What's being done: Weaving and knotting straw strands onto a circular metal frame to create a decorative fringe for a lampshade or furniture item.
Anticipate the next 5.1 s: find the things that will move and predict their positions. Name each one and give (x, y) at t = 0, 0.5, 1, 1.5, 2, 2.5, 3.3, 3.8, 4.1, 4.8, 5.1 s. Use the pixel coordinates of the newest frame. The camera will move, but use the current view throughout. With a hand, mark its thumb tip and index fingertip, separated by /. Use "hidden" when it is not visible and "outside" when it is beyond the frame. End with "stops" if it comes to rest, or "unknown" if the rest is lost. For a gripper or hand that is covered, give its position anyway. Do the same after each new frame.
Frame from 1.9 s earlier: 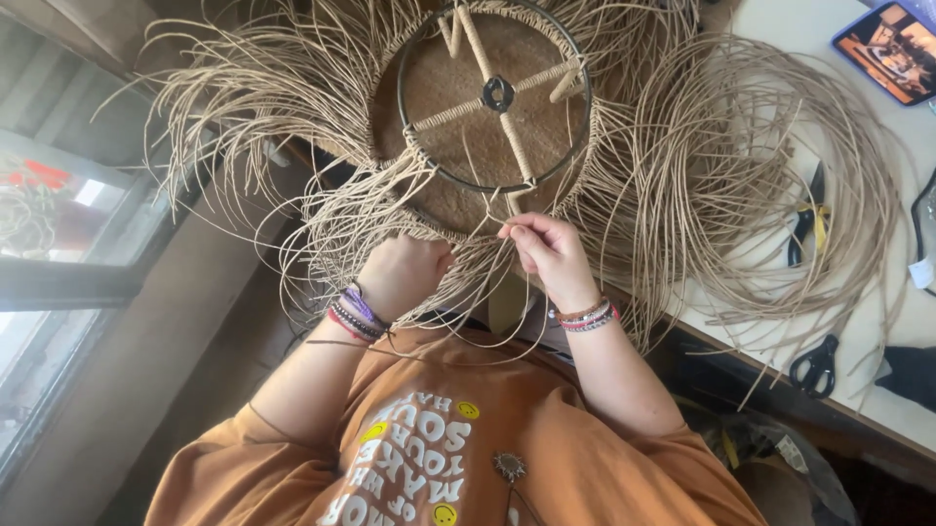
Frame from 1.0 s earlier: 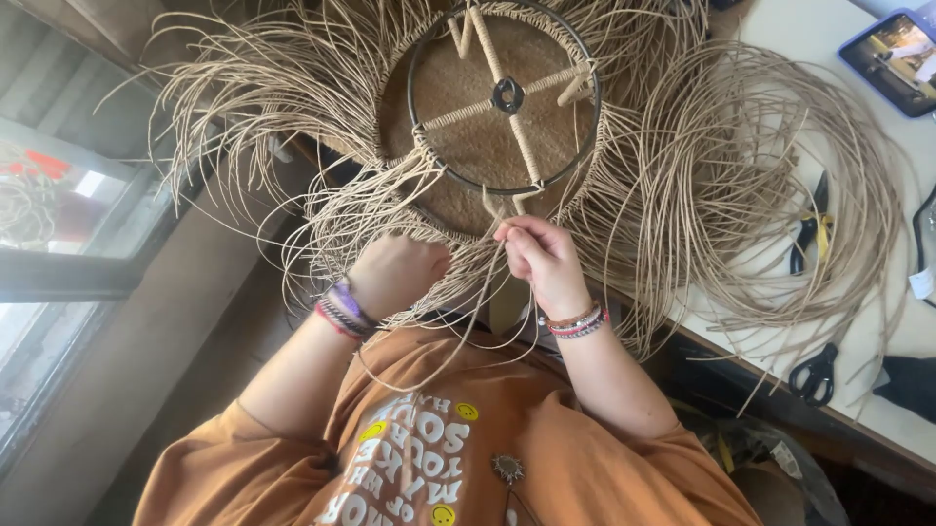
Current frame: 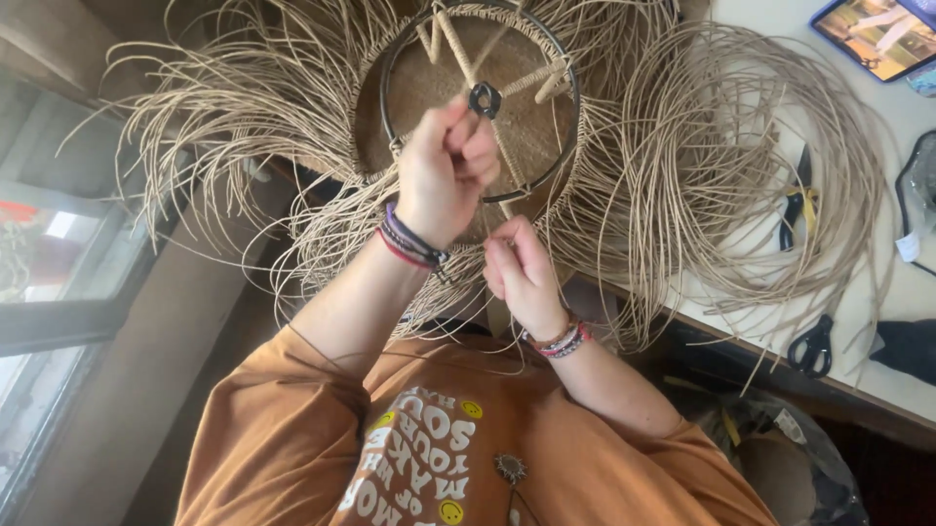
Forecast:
long tan straw strand: (484, 212) (479, 205) (489, 233) (463, 222) (366, 191) (358, 201) (417, 185) (413, 183) (416, 185) (403, 181) hidden
left hand: (455, 100)/(441, 154) (415, 68)/(411, 119) (448, 281)/(451, 315) (462, 262)/(434, 289) (325, 242)/(302, 255) (347, 228)/(335, 219) (423, 202)/(416, 204) (425, 186)/(399, 199) (421, 184)/(404, 198) (398, 186)/(393, 190) (430, 233)/(412, 235)
right hand: (497, 239)/(490, 245) (485, 261)/(488, 268) (468, 292)/(465, 295) (471, 214)/(471, 201) (435, 200)/(489, 209) (427, 194)/(441, 185) (425, 191)/(430, 188) (417, 185)/(439, 198) (422, 183)/(435, 200) (410, 176)/(426, 185) (457, 208)/(449, 182)

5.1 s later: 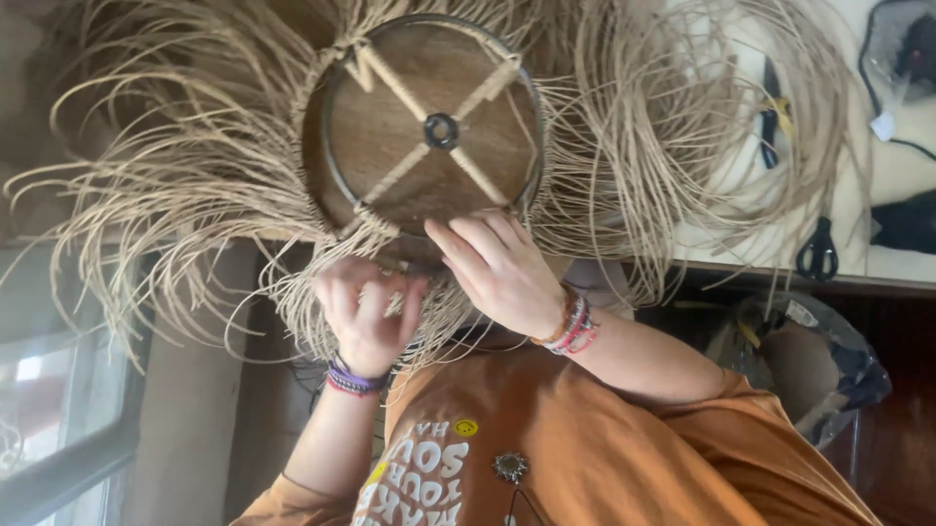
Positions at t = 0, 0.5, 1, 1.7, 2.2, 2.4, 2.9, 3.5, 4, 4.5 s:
long tan straw strand: hidden (635, 247) (623, 264) (624, 311) (660, 291) (646, 265) (644, 306) (662, 327) (626, 273) (616, 284)
left hand: (423, 279)/(405, 287) (607, 213)/(582, 199) (563, 151)/(585, 160) (503, 227)/(526, 235) (612, 336)/(612, 343) (640, 250)/(665, 237) (636, 294)/(652, 288) (513, 210)/(546, 209) (639, 253)/(657, 233) (631, 247)/(658, 234)
right hand: (446, 252)/(428, 228) (657, 262)/(646, 253) (669, 291)/(653, 273) (747, 260)/(719, 271) (706, 217)/(694, 243) (663, 276)/(658, 308) (692, 250)/(675, 276) (709, 289)/(678, 293) (638, 302)/(613, 307) (624, 308)/(599, 310)

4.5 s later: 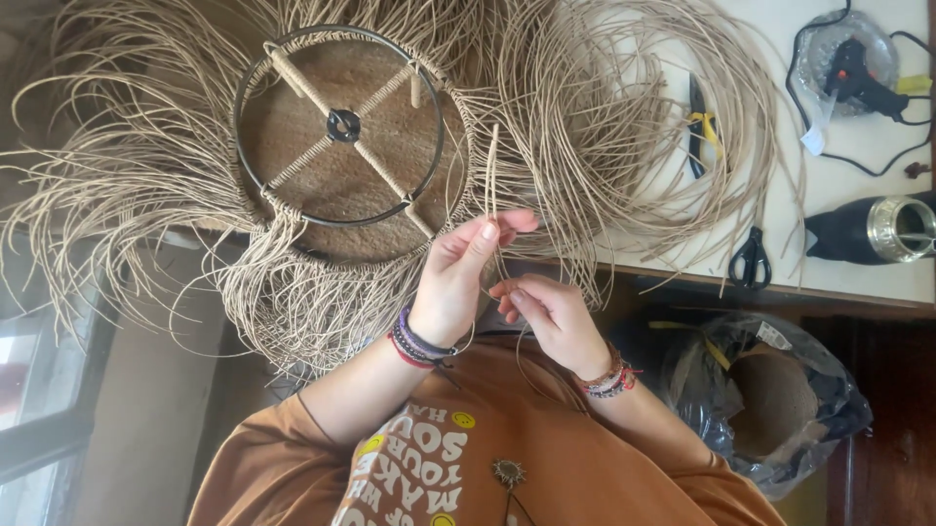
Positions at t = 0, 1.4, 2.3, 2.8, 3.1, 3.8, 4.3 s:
long tan straw strand: (499, 263) (486, 262) (482, 279) (443, 244) (437, 241) (434, 241) (525, 256)
left hand: (495, 221)/(527, 213) (405, 214)/(439, 203) (465, 297)/(474, 254) (261, 265)/(281, 272) (245, 263)/(256, 268) (235, 234)/(247, 255) (248, 333)/(271, 324)
right hand: (517, 290)/(496, 293) (545, 283)/(533, 295) (490, 291)/(500, 299) (601, 241)/(589, 249) (620, 235)/(604, 251) (621, 254)/(620, 260) (600, 242)/(585, 247)

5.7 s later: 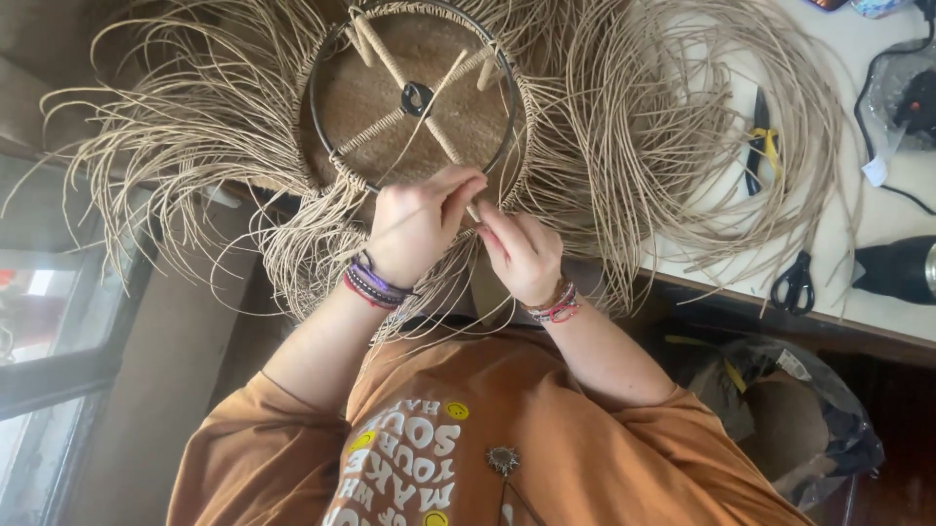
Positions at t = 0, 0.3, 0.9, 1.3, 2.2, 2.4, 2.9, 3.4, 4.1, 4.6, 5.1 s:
long tan straw strand: (468, 219) (449, 231) (435, 241) (457, 249) (441, 201) (440, 200) (432, 224) (361, 205) (343, 222) hidden hidden
long tan straw strand: hidden hidden hidden hidden hidden hidden hidden hidden hidden (615, 210) (588, 276)
left hand: (479, 187)/(479, 181) (453, 173)/(477, 171) (334, 197)/(336, 178) (445, 320)/(446, 296) (344, 66)/(355, 126) (344, 117)/(373, 174) (401, 256)/(408, 297) (354, 249)/(325, 280) (362, 251)/(354, 263) (569, 295)/(550, 303) (515, 189)/(534, 212)
right hand: (480, 227)/(482, 210) (462, 239)/(457, 239) (456, 244)/(454, 240) (462, 240)/(457, 241) (458, 243)/(464, 253) (459, 243)/(455, 251) (457, 227)/(441, 207) (397, 203)/(439, 203) (555, 221)/(546, 211) (616, 206)/(624, 208) (654, 265)/(650, 260)

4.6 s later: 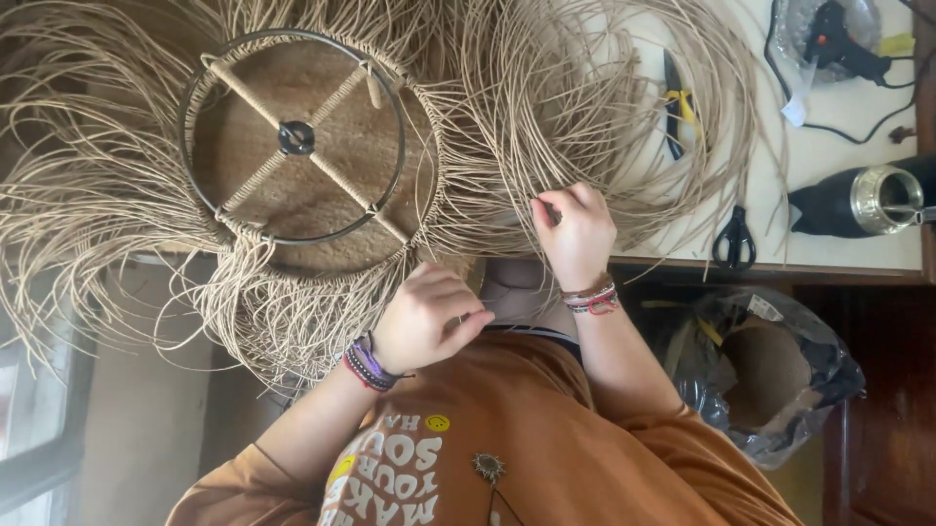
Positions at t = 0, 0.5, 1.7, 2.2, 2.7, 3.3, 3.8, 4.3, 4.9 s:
long tan straw strand: (535, 205) (510, 283) (515, 220) (617, 199) (498, 283) (484, 276) (469, 289) (506, 272) (428, 330)
left hand: (489, 309)/(475, 319) (417, 210)/(440, 230) (505, 196)/(535, 188) (489, 188)/(515, 202) (432, 214)/(473, 200) (438, 257)/(475, 238) (417, 270)/(455, 269) (496, 314)/(494, 259) (419, 375)/(393, 274)
right hand: (536, 200)/(543, 201) (577, 258)/(570, 254) (527, 233)/(529, 260) (617, 205)/(604, 242) (525, 298)/(519, 324) (527, 267)/(511, 264) (491, 287)/(496, 315) (503, 293)/(499, 303) (482, 313)/(484, 323)

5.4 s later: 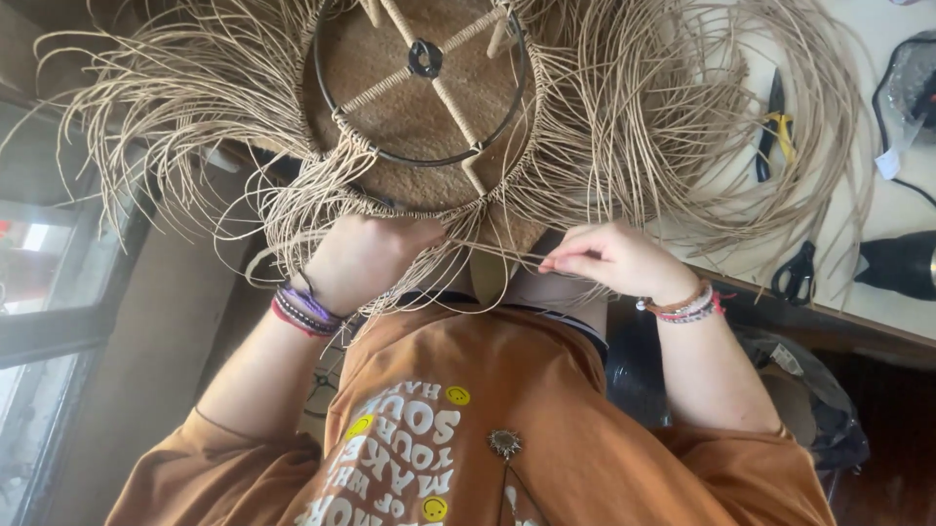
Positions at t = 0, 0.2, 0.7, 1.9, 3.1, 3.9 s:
long tan straw strand: (494, 251) (494, 245) (484, 230) (462, 224) (476, 305) (415, 181)
left hand: (423, 237)/(439, 231) (418, 224)/(436, 223) (408, 223)/(422, 218) (470, 268)/(485, 258) (509, 190)/(527, 145) (343, 113)/(325, 117)
right hand: (556, 258)/(549, 271) (551, 257)/(553, 273) (545, 249)/(534, 244) (469, 219)/(441, 199) (487, 196)/(486, 202) (481, 210)/(469, 208)

